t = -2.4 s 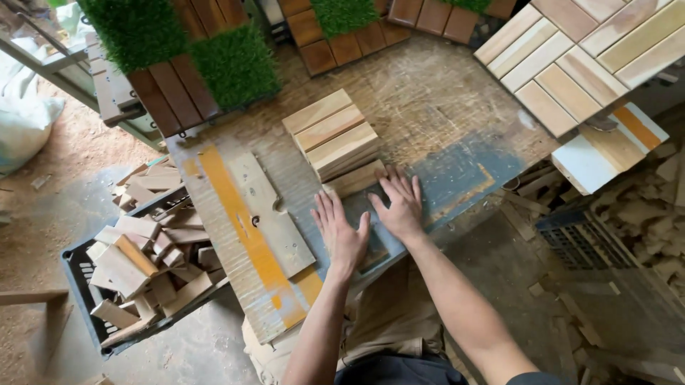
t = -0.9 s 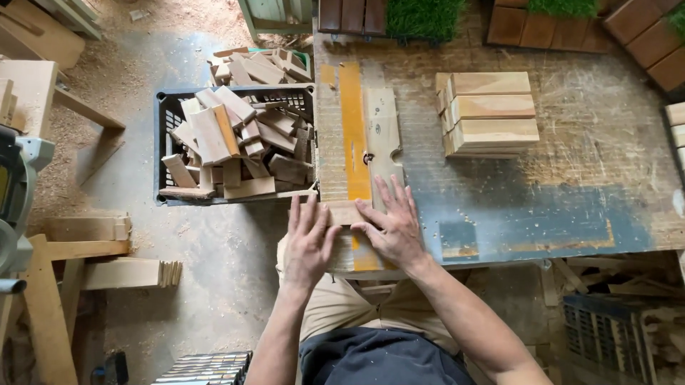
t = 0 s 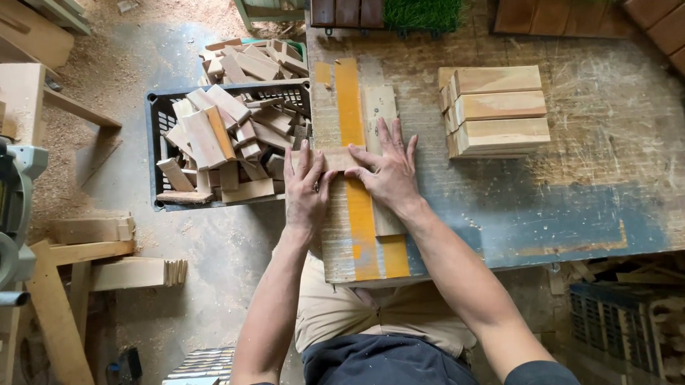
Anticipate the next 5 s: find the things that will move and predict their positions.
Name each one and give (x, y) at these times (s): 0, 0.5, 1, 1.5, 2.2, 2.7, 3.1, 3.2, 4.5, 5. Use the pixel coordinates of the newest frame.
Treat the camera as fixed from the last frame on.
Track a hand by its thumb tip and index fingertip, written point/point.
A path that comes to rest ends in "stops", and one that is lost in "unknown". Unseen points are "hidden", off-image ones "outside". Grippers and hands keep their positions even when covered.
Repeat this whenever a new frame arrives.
light wooden slat: (333, 159) (331, 120) (331, 121) (327, 246) (339, 218) (333, 160) (332, 134) (333, 124) (301, 233) (177, 168)
left hand: (334, 171)/(322, 152) (334, 132)/(321, 114) (324, 151)/(320, 141) (339, 259)/(322, 246) (344, 232)/(328, 211) (338, 175)/(321, 153) (336, 147)/(319, 125) (336, 138)/(319, 115) (292, 254)/(296, 248) (163, 202)/(200, 191)
right hand: (348, 172)/(350, 149) (345, 134)/(346, 110) (386, 205)/(385, 184) (359, 268)/(354, 242) (356, 233)/(357, 216) (350, 175)/(351, 158) (348, 146)/(349, 129) (348, 136)/(348, 119) (315, 199)/(306, 193) (350, 225)/(341, 208)

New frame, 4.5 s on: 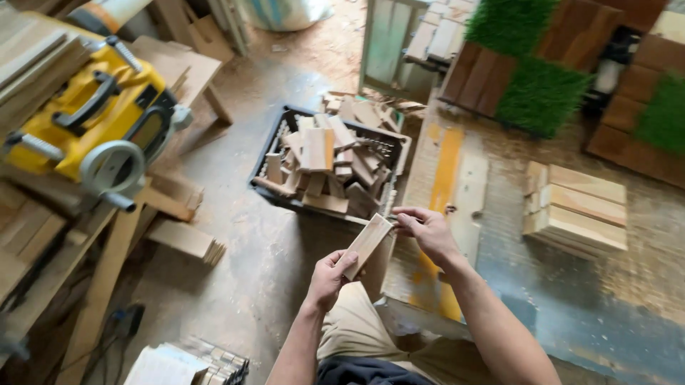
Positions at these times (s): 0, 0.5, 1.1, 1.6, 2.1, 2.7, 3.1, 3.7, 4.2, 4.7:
light wooden slat: (366, 245) (287, 159) (283, 169) stops
pale wooden slat: (586, 229) (586, 229) (586, 229) (594, 229) (520, 241) (416, 243) (414, 236) (418, 201) (419, 193) (432, 164)
left hand: (358, 255)/(359, 254) (275, 176)/(297, 182) (463, 233)/(460, 216) (577, 249)/(567, 207) (503, 250)/(503, 225) (401, 236)/(380, 213) (418, 248)/(414, 229) (424, 212)/(419, 194) (425, 205)/(421, 187) (431, 172)/(426, 157)
right hand: (400, 216)/(393, 209) (428, 241)/(425, 226) (601, 268)/(615, 257) (598, 255)/(638, 236) (536, 262)/(555, 254) (425, 257)/(443, 243) (430, 251)/(439, 236) (432, 217)/(443, 200) (433, 210)/(444, 193) (442, 175)/(451, 160)

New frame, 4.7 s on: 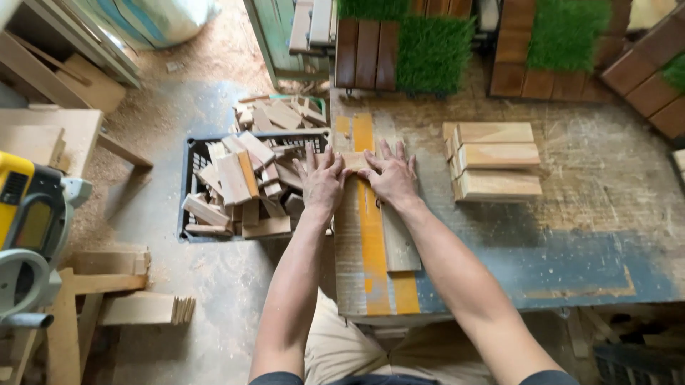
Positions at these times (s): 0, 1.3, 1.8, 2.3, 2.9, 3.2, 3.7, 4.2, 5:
pale wooden slat: (348, 161) (349, 259) (346, 224) (345, 207) (345, 195) (346, 183) (349, 146) (331, 237) (209, 221)
left hand: (350, 170)/(341, 155) (351, 275)/(342, 257) (353, 235)/(345, 220) (353, 219)/(345, 202) (352, 205)/(344, 188) (352, 190)/(343, 174) (347, 157)/(341, 142) (312, 254)/(321, 259) (241, 242)/(245, 240)
right hand: (359, 171)/(364, 152) (366, 275)/(368, 258) (364, 236)/(364, 218) (364, 218)/(364, 199) (364, 204)/(363, 185) (362, 189)/(361, 171) (360, 153)/(358, 136) (337, 228)/(328, 211) (425, 248)/(418, 232)

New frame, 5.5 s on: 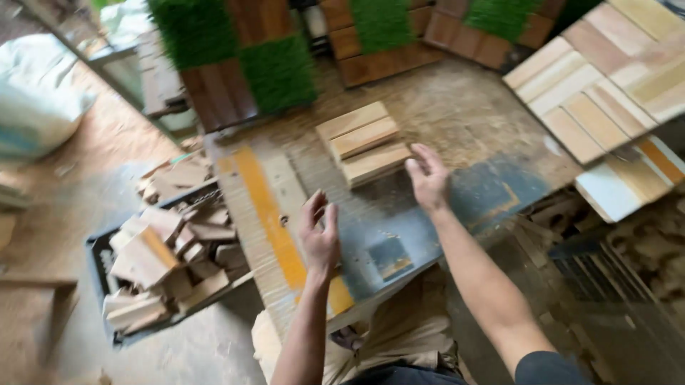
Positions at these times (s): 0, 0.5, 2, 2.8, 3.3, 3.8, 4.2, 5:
wooden slat with brown grain: (377, 161) (378, 166) (269, 272) (253, 227) (245, 202) (243, 190) (267, 228) (274, 295)
left hand: (334, 206)/(321, 193) (373, 191)/(342, 171) (272, 283)/(256, 271) (254, 236)/(238, 224) (246, 211)/(230, 200) (244, 203)/(230, 190) (250, 248)/(253, 235) (257, 308)/(232, 303)
right hand: (410, 160)/(415, 145) (402, 177)/(411, 152) (280, 279)/(277, 259) (263, 231)/(261, 214) (251, 203)/(250, 189) (252, 193)/(248, 173) (302, 232)/(300, 196) (289, 308)/(284, 276)

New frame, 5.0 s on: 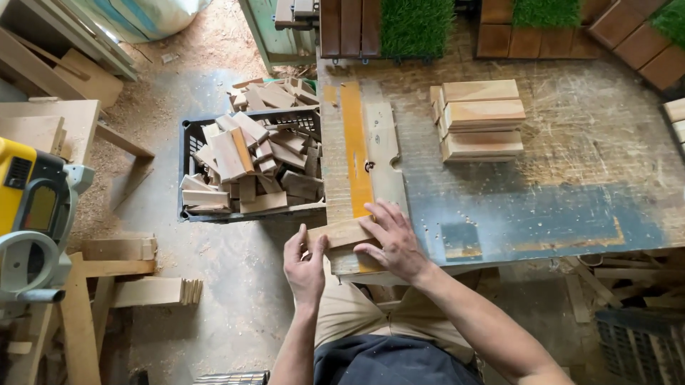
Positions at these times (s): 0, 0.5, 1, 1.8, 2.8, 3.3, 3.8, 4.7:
wooden slat with brown grain: (338, 234) (339, 216) (336, 169) (336, 146) (341, 176) (276, 232) (173, 175) (215, 189)
left hand: (322, 238)/(300, 225) (345, 226)/(332, 207) (342, 179)/(328, 161) (341, 156)/(328, 138) (314, 183)/(329, 197) (271, 253)/(266, 242) (173, 186)/(178, 186) (482, 171)/(456, 136)
right hand: (353, 250)/(358, 220) (354, 229)/(356, 204) (349, 180)/(349, 159) (349, 153)/(349, 135) (367, 179)/(372, 142) (296, 216)/(287, 191) (423, 210)/(418, 187) (498, 157)/(520, 137)

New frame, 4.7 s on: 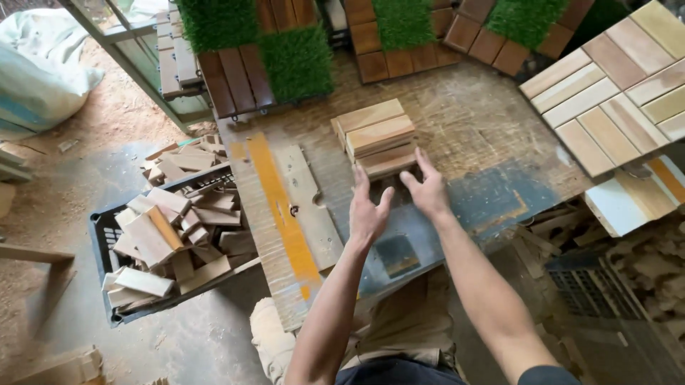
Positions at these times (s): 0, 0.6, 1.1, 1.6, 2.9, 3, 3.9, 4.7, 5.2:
reddish-brown wooden slat: (387, 161) (278, 253) (279, 273) (278, 273) (271, 248) (267, 241) (260, 210) (267, 228) (278, 287)
left hand: (391, 191)/(360, 166) (261, 266)/(237, 260) (258, 277)/(245, 281) (260, 277)/(245, 281) (274, 259)/(230, 247) (271, 250)/(227, 239) (260, 218)/(220, 209) (267, 235)/(257, 226) (278, 300)/(241, 293)
right hand: (403, 173)/(416, 150) (307, 251)/(304, 236) (291, 281)/(291, 256) (291, 284)/(291, 258) (284, 254)/(285, 235) (281, 245)/(281, 228) (273, 214)/(271, 198) (285, 262)/(280, 227) (302, 293)/(291, 276)

